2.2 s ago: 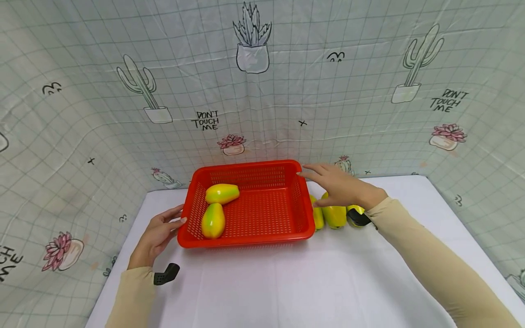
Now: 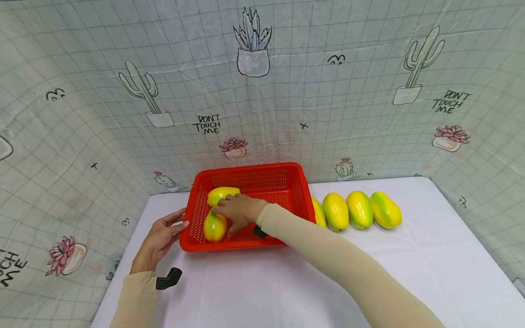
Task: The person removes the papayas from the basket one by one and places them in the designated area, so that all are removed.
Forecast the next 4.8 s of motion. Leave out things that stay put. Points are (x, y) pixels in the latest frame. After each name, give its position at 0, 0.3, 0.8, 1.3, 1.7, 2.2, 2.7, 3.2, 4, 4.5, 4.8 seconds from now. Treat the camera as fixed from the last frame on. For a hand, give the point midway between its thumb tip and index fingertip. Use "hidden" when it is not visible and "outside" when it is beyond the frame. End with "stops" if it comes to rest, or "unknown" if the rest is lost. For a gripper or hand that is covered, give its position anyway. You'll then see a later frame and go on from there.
yellow-green papaya: (216, 225) (215, 226) (216, 225) (219, 225) (224, 225) (234, 223) (251, 203) (274, 188) (322, 180) (369, 184) (391, 187)
right hand: (223, 223) (220, 226) (216, 225) (219, 227) (226, 228) (234, 225) (249, 203) (273, 190) (319, 183) (366, 185) (387, 188)

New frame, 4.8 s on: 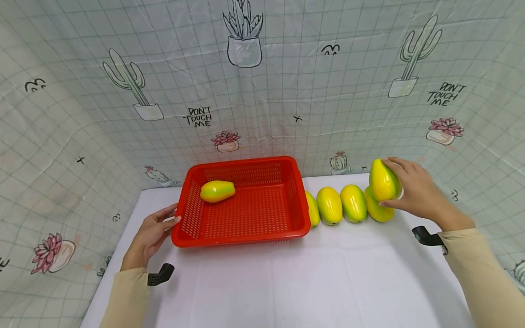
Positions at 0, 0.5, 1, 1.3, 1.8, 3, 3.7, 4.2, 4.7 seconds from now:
yellow-green papaya: (385, 181) (406, 187) (405, 201) stops
right hand: (381, 183) (401, 189) (400, 201) (399, 204) (398, 204) (390, 187) (333, 170) (303, 172) (278, 177)

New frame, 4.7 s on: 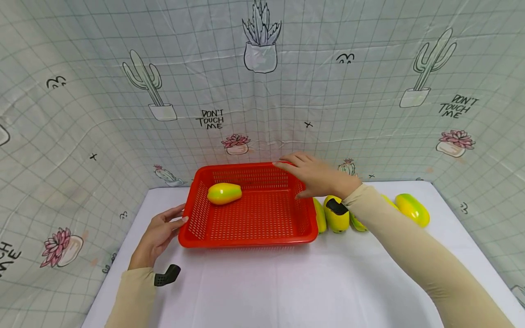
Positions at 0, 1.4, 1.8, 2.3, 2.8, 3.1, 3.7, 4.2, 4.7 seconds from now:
yellow-green papaya: (224, 193) (224, 193) (224, 193) (223, 194) (226, 193) (231, 195) (238, 201) (241, 209) (257, 206)
right hand: (286, 181) (234, 202) (231, 201) (228, 200) (232, 195) (233, 196) (238, 201) (242, 209) (257, 207)

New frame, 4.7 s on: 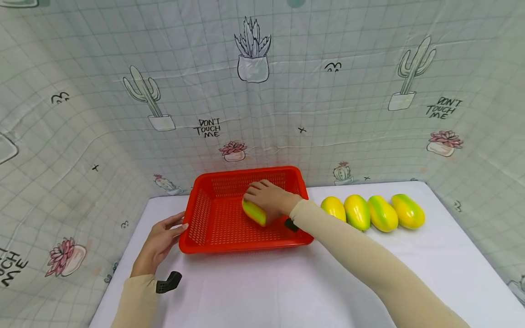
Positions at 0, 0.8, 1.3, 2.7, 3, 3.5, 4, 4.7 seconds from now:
yellow-green papaya: (255, 210) (285, 192) (306, 188) (362, 198) (375, 200) (394, 202) (412, 203) (433, 201)
right hand: (255, 211) (286, 195) (308, 190) (363, 201) (374, 203) (393, 205) (411, 206) (431, 203)

